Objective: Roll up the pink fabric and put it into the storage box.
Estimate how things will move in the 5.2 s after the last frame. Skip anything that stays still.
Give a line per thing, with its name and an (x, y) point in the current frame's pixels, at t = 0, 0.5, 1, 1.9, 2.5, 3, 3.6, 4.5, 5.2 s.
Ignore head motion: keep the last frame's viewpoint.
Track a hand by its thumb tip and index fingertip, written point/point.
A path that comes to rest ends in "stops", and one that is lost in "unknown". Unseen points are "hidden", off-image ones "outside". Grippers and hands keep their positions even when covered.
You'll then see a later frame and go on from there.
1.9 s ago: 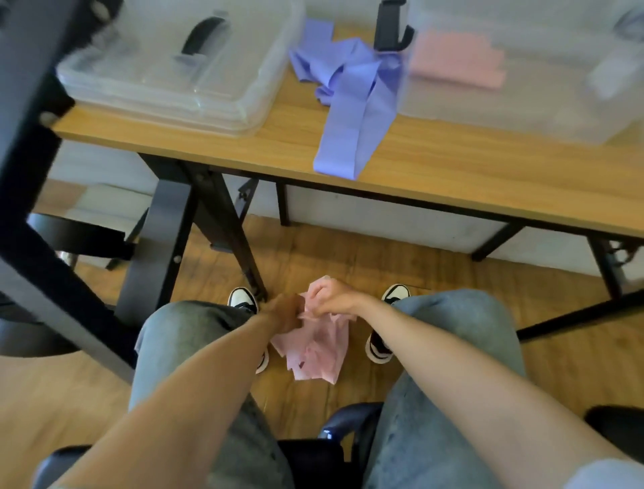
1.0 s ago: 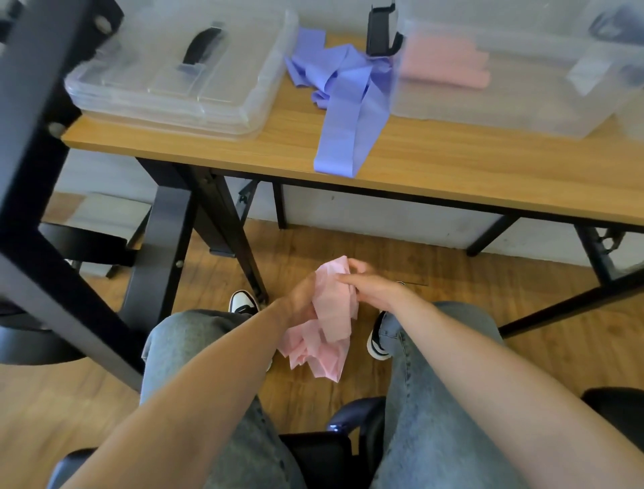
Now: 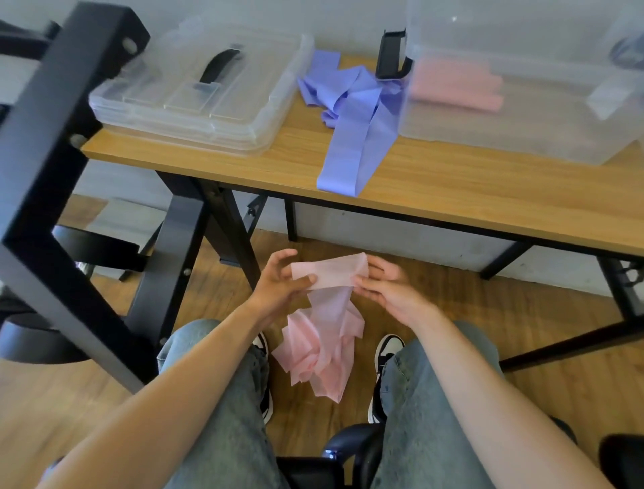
pink fabric band: (330, 287) (334, 299) (336, 300) (331, 308) (333, 308) (331, 303) (335, 305) (334, 311) (332, 310)
left hand: (313, 278)/(299, 254) (314, 287)/(312, 277) (312, 285)/(314, 283) (309, 294)/(307, 279) (309, 294)/(308, 301) (309, 287)/(304, 276) (311, 293)/(311, 297) (309, 295)/(308, 303) (307, 296)/(307, 287)
right hand: (352, 283)/(354, 259) (367, 280)/(368, 274) (370, 277)/(367, 278) (371, 288)/(371, 275) (371, 288)/(370, 287) (370, 281)/(373, 267) (373, 284)/(371, 283) (369, 290)/(369, 292) (370, 292)/(367, 286)

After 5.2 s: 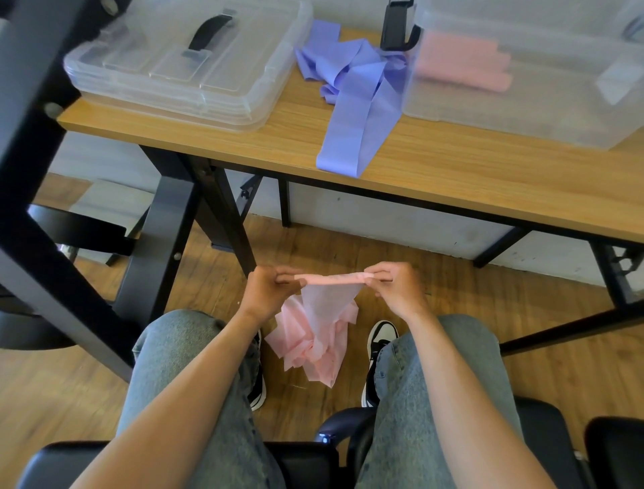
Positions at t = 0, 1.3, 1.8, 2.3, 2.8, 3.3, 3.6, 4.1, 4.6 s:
left hand: (303, 282)/(303, 273) (303, 272)/(303, 272) (299, 269)/(296, 252) (305, 276)/(308, 274) (303, 284)/(303, 271) (307, 279)/(305, 279) (309, 278)/(303, 273) (305, 278)/(304, 281) (302, 269)/(298, 274)
right hand: (367, 278)/(364, 272) (371, 270)/(370, 269) (369, 270)/(366, 258) (373, 267)/(370, 266) (368, 279)/(365, 271) (371, 270)/(369, 269) (370, 266)/(370, 257) (365, 280)/(365, 279) (366, 270)/(366, 272)

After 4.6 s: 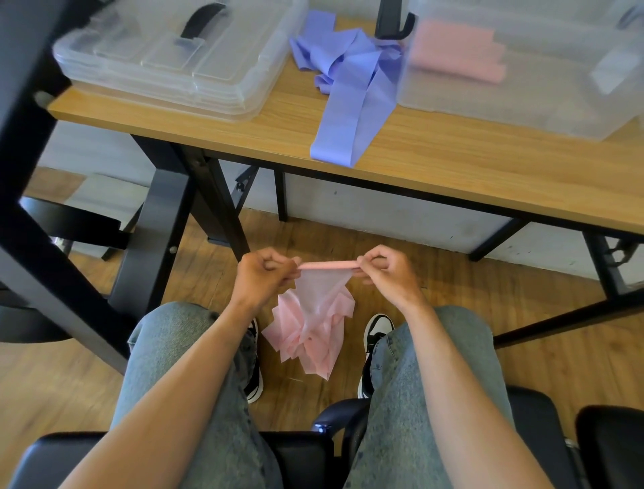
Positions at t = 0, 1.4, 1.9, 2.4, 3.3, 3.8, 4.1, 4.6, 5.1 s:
pink fabric band: (322, 285) (325, 288) (323, 282) (317, 279) (349, 242) (358, 186) (390, 76) hidden (395, 80)
left hand: (297, 261)/(294, 266) (305, 281)/(308, 271) (299, 264)/(300, 264) (296, 265)/(298, 254) (308, 197)/(309, 194) (303, 71)/(304, 63) outside unknown
right hand: (361, 262)/(361, 264) (366, 266)/(362, 260) (362, 265)/(362, 263) (357, 275)/(353, 268) (414, 199)/(410, 205) (452, 100)/(449, 106) outside unknown

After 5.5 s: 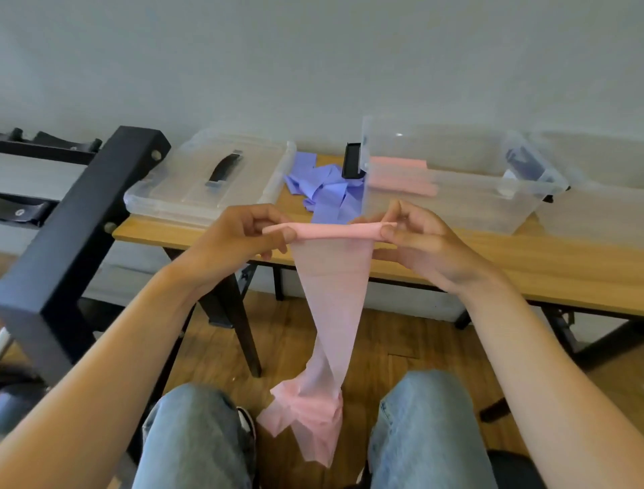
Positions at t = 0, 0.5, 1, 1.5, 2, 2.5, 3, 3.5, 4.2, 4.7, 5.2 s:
pink fabric band: (334, 277) (328, 320) (334, 314) (335, 306) (320, 314) (332, 311) (334, 319) (331, 317) (328, 320) (324, 322) (321, 320)
left hand: (295, 234)/(296, 236) (297, 285)/(293, 288) (288, 280)/(287, 284) (289, 270)/(307, 273) (285, 262)/(306, 270) (299, 269)/(310, 284) (299, 278)/(302, 270) (293, 271)/(299, 288) (284, 260)/(297, 290) (287, 271)/(299, 285) (291, 279)/(299, 295)
right hand: (378, 234)/(391, 234) (365, 298)/(382, 293) (368, 292)/(365, 279) (383, 266)/(388, 265) (378, 280)/(382, 276) (385, 269)/(378, 267) (380, 290)/(384, 276) (395, 282)/(392, 265) (390, 288)/(390, 293) (378, 298)/(372, 282) (390, 285)/(384, 288)

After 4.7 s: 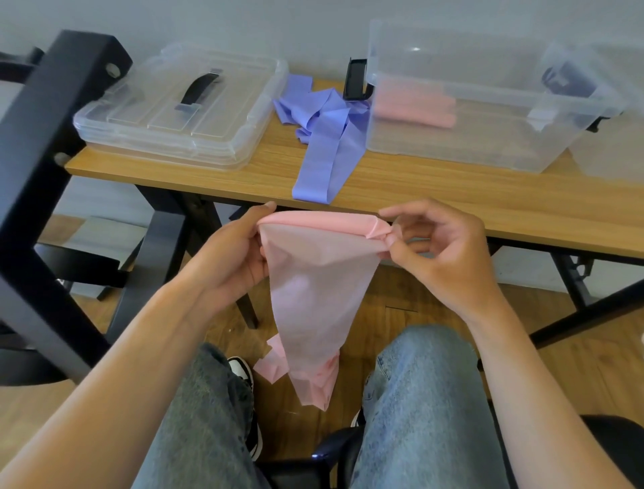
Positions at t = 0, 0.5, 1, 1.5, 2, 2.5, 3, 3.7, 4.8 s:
pink fabric band: (320, 267) (317, 264) (326, 265) (336, 266) (331, 265) (320, 271) (324, 277) (300, 268) (307, 255)
left hand: (275, 207)/(290, 224) (281, 217)/(290, 236) (283, 200)/(271, 243) (271, 195)/(297, 227) (294, 228)/(302, 222) (283, 202)/(295, 228) (291, 209)/(305, 239) (277, 198)/(297, 221) (287, 201)/(286, 230)
right hand: (386, 239)/(380, 218) (402, 222)/(395, 225) (401, 214)/(386, 224) (372, 235)/(368, 229) (389, 233)/(387, 218) (378, 251)/(391, 247) (388, 242)/(385, 236) (350, 268)/(354, 262) (350, 259)/(350, 252)

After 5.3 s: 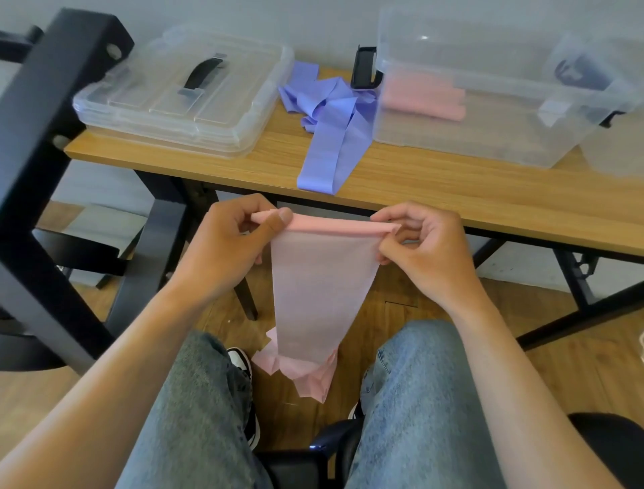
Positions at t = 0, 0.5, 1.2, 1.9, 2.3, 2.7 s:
pink fabric band: (322, 265) (324, 261) (343, 276) (334, 294) (318, 312) (321, 313)
left hand: (285, 211)/(282, 231) (281, 214)/(282, 214) (293, 268)/(300, 238) (288, 270)/(287, 262) (281, 296)/(286, 290) (283, 289)/(286, 289)
right hand: (385, 241)/(373, 224) (388, 230)/(378, 223) (388, 241)/(384, 216) (364, 264)/(364, 260) (353, 292)/(353, 288) (355, 294)/(353, 290)

